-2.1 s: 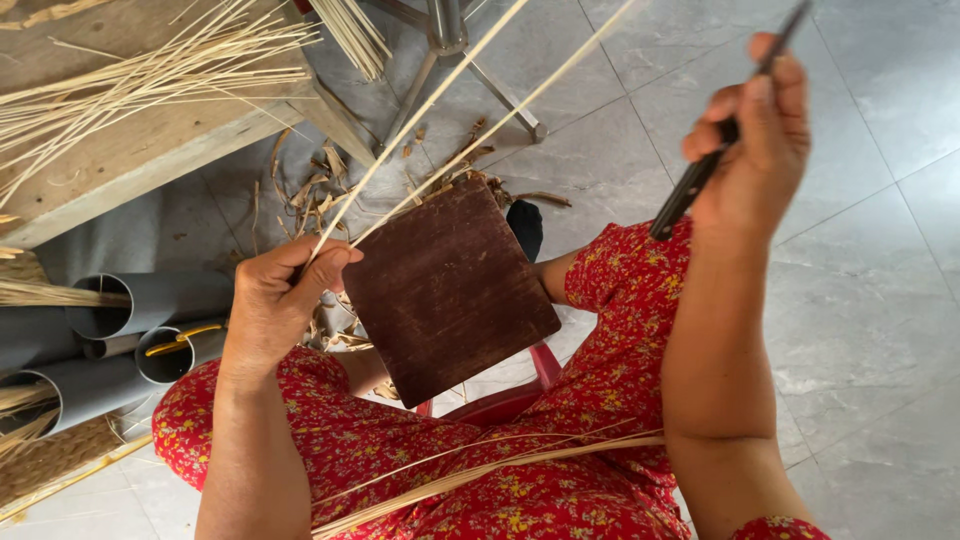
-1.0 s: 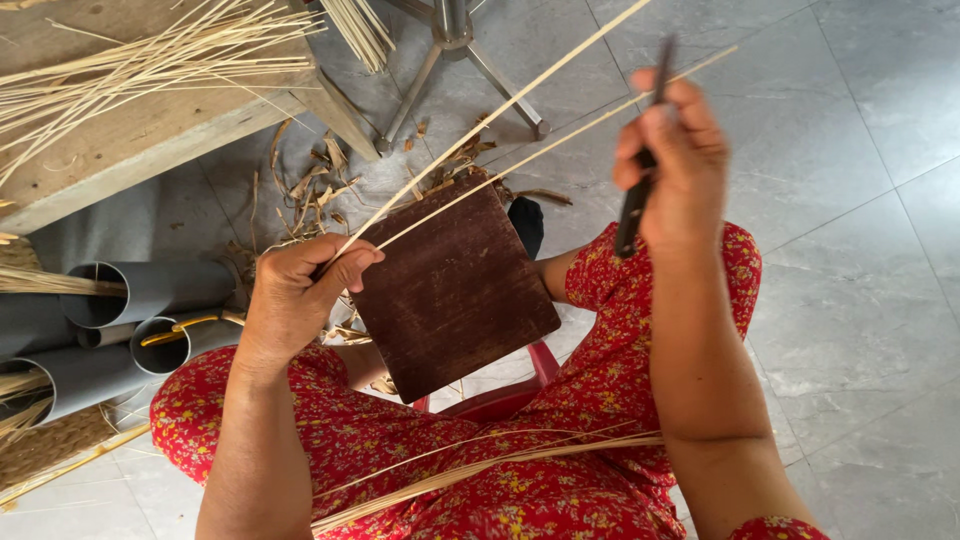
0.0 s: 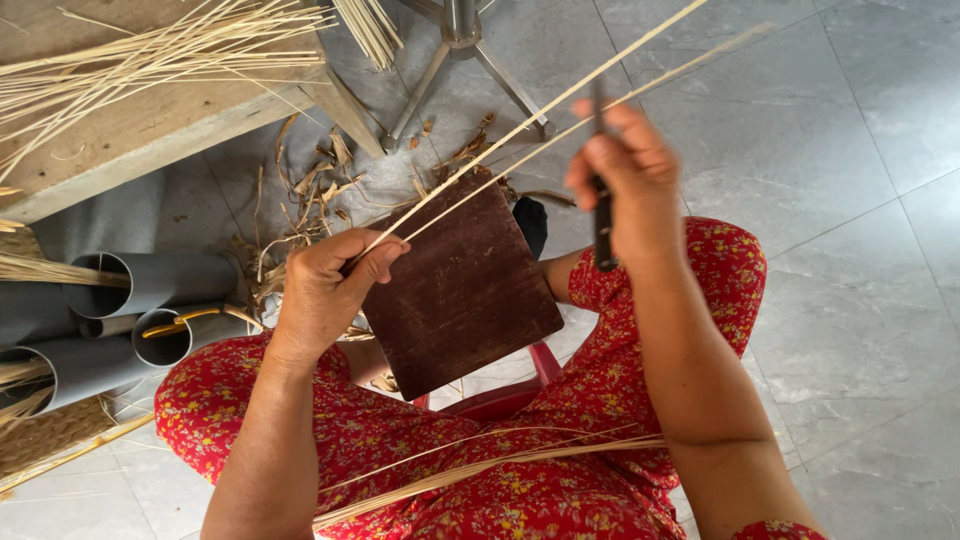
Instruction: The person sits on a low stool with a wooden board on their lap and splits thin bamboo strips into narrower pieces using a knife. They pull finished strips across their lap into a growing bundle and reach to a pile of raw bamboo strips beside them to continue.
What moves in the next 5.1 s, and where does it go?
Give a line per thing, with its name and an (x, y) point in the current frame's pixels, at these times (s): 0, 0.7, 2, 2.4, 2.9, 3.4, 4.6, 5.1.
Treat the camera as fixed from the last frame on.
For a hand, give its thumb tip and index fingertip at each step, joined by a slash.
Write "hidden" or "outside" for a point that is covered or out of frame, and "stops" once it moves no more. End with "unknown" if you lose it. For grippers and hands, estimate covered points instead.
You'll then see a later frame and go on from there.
black-handled knife: (602, 177) (592, 209) (741, 133) (525, 227) (636, 166) (659, 172) (559, 203) (747, 136)
pair of thin bamboo strips: (487, 162) (461, 145) (471, 176) (484, 206) (501, 197) (466, 160) (439, 194) (426, 188)
left hand: (396, 250)/(400, 245) (389, 231)/(399, 226) (397, 258)/(410, 269) (422, 264)/(433, 275) (416, 268)/(434, 275) (405, 242)/(419, 249) (408, 240)/(418, 239) (395, 235)/(407, 236)
right hand: (593, 140)/(582, 112) (590, 156)/(567, 111) (771, 87)/(801, 43) (504, 202)/(488, 157) (634, 126)/(631, 92) (678, 108)/(662, 81) (539, 168)/(521, 141) (778, 77)/(791, 49)

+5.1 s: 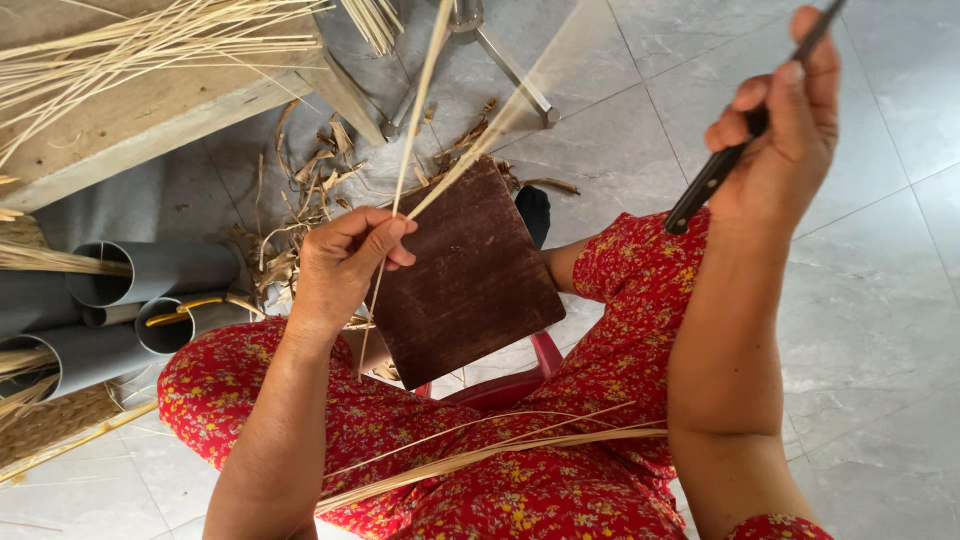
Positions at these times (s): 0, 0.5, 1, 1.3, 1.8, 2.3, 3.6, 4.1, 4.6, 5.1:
black-handled knife: (754, 123) (503, 229) (616, 166) (728, 129) (547, 227) (525, 213) (585, 179) (633, 162) (574, 179) (627, 168)
pair of thin bamboo strips: (427, 177) (449, 177) (453, 173) (448, 169) (433, 169) (464, 165) (466, 161) (480, 161) (461, 148) (475, 157)
left hand: (396, 225)/(408, 226) (419, 227)/(429, 229) (411, 231)/(421, 234) (397, 231)/(407, 224) (400, 230)/(410, 228) (413, 222)/(400, 209) (401, 235)/(409, 234) (397, 236)/(399, 234) (386, 229)/(388, 227) (393, 232)/(398, 229)
right hand: (787, 62)/(801, 32) (481, 216)/(458, 170) (607, 128)/(597, 89) (748, 72)/(761, 45) (523, 188)/(504, 139) (502, 182)/(483, 161) (568, 145)/(551, 111) (634, 114)/(626, 80) (564, 166)/(584, 81) (626, 121)/(647, 62)

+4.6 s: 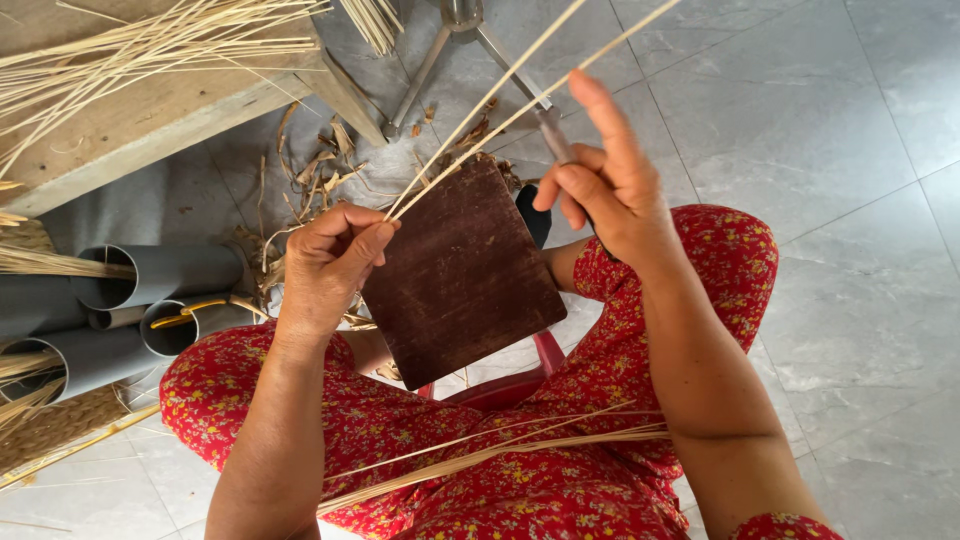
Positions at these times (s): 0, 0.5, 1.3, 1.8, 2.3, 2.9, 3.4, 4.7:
black-handled knife: (576, 177) (629, 165) (613, 129) (604, 182) (591, 212) (599, 162) (694, 247) (716, 327)
pair of thin bamboo strips: (462, 147) (476, 156) (404, 189) (57, 111) hidden hidden hidden hidden
bundle of bamboo strips: (480, 456) (480, 456) (480, 456) (480, 456) (480, 456) (480, 456) (445, 417) (476, 393)
left hand: (388, 228)/(390, 227) (395, 231)/(400, 229) (402, 186)/(410, 186) (54, 62)/(82, 61) unknown
right hand: (565, 164)/(585, 78) (627, 118)/(648, 58) (582, 147)/(579, 118) (574, 186)/(567, 162) (563, 199)/(547, 178) (584, 111)/(570, 112) (696, 239)/(659, 212) (711, 316)/(680, 287)

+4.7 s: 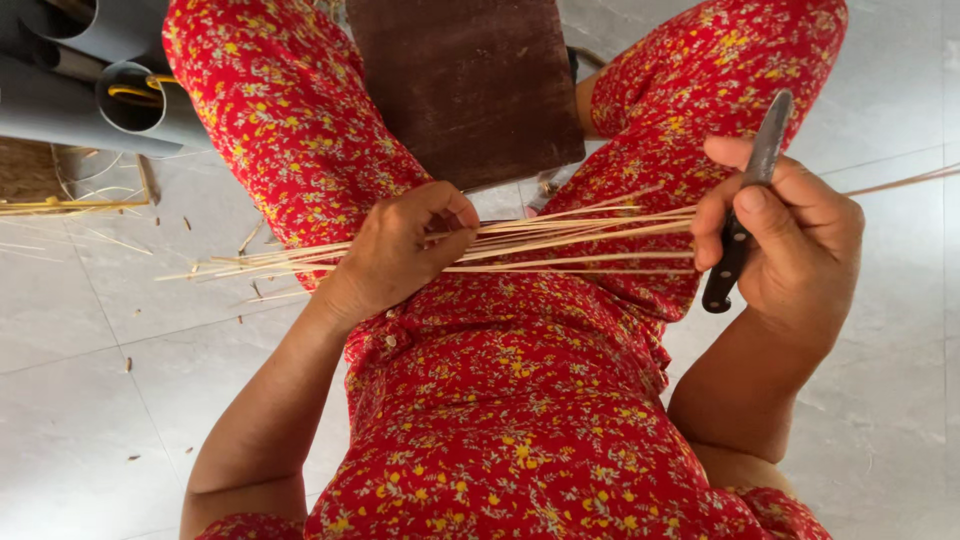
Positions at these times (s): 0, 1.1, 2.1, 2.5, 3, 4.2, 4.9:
black-handled knife: (747, 204) (763, 208) (700, 214) (696, 219) (768, 402) (589, 220) (594, 165)
bundle of bamboo strips: (473, 245) (175, 26) outside outside (558, 171) (520, 258) (520, 258)
left hand: (467, 234)/(465, 224) (202, 6)/(236, 6) unknown
right hand: (747, 189)/(719, 159) (766, 186)/(746, 150) (697, 196)/(677, 160) (692, 200)/(670, 163) (767, 379)/(727, 344) (587, 201)/(566, 132) (582, 139)/(553, 106)

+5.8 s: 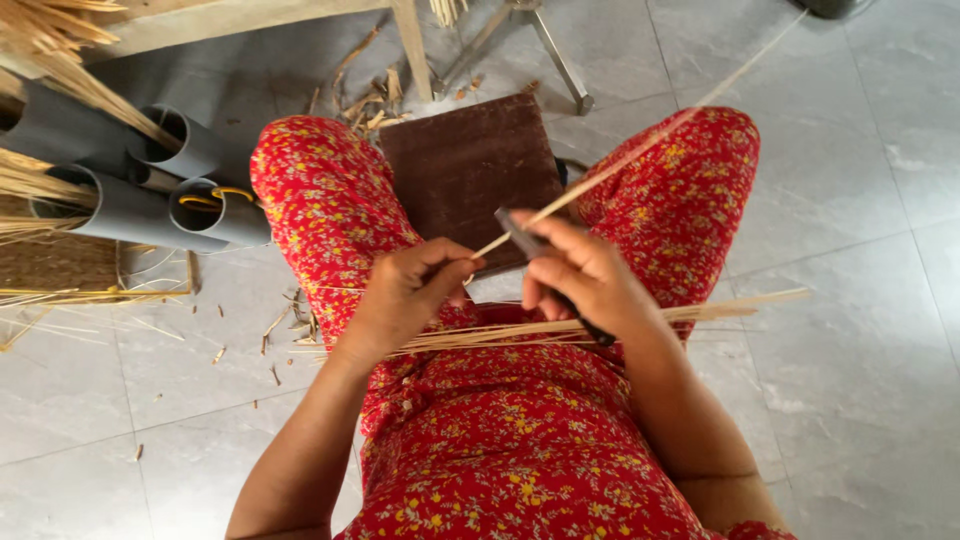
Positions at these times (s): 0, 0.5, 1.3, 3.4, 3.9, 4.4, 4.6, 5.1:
black-handled knife: (552, 276) (779, 186) (562, 253) (622, 230) (630, 240) (536, 260) (596, 224) (551, 238)
single thin bamboo strip: (540, 216) (517, 235) (534, 217) (561, 197) (602, 194) (508, 238) (426, 208) (521, 197)
left hand: (466, 265)/(474, 265) (425, 277)/(433, 272) (468, 271)/(481, 276) (898, 492)/(911, 436) (572, 211)/(597, 231) (450, 157)/(480, 167) (385, 118)/(417, 126) (496, 231)/(511, 233)
right hand: (545, 256)/(527, 210) (786, 153)/(794, 117) (552, 234)/(527, 212) (622, 206)/(607, 167) (622, 231)/(620, 197) (543, 270)/(535, 206) (585, 218)/(568, 174) (533, 216)/(512, 174)

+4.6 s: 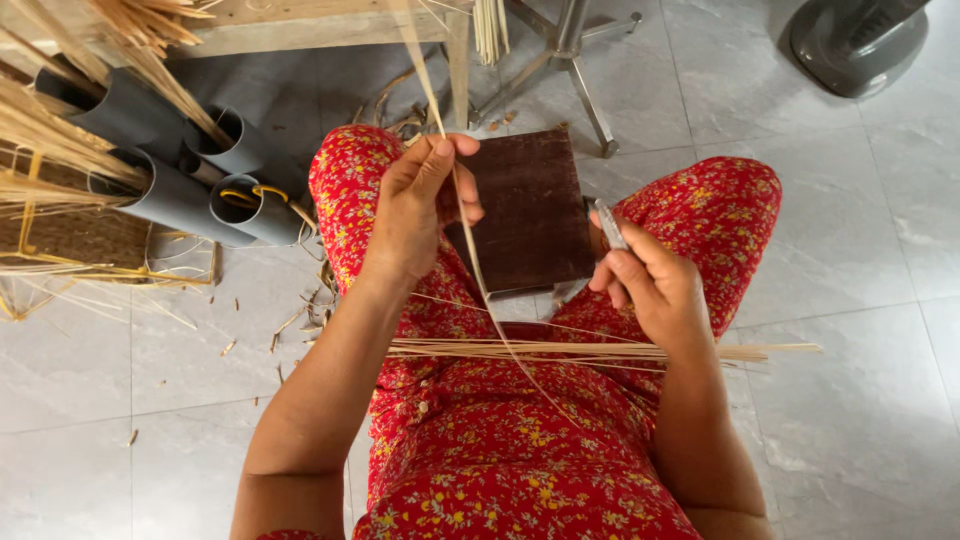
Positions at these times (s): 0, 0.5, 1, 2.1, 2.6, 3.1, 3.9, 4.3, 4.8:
black-handled knife: (621, 258) (579, 265) (737, 232) (655, 266) (787, 257) (593, 279) (671, 296) (604, 281) (743, 266)
single thin bamboo strip: (465, 225) (557, 224) (524, 248) (574, 237) (533, 226) (566, 237) (543, 221) (565, 248) (532, 263)
left hand: (440, 140)/(467, 151) (531, 253)/(543, 256) (481, 271)/(493, 274) (518, 264)/(528, 252) (471, 261)/(478, 252) (512, 273)/(515, 258) (495, 261)/(503, 264) (499, 283)/(508, 297) (439, 288)/(463, 297)
right hand: (612, 251)/(599, 209) (566, 243)/(549, 203) (751, 191)/(756, 151) (649, 240)/(644, 201) (800, 222)/(818, 180) (582, 255)/(566, 222) (666, 268)/(664, 217) (595, 260)/(575, 231) (759, 234)/(766, 196)

